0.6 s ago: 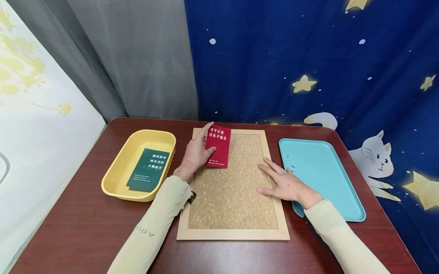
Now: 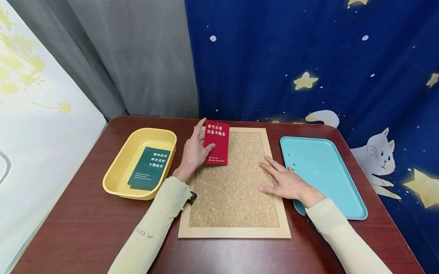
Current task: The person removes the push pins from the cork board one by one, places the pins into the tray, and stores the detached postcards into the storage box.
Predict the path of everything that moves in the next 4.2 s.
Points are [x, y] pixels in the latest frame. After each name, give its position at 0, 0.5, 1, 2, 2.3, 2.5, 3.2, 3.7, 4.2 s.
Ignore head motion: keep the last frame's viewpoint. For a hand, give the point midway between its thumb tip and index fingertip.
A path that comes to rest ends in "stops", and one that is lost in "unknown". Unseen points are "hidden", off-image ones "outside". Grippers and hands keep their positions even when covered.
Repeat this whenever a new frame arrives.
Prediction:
red postcard with white text: [217, 143] [214, 140] [208, 138] [195, 139] [189, 139] [185, 139] [171, 140] [161, 143] [152, 147]
left hand: [206, 131] [204, 130] [198, 127] [182, 128] [176, 129] [171, 128] [156, 132] [146, 135] [136, 138]

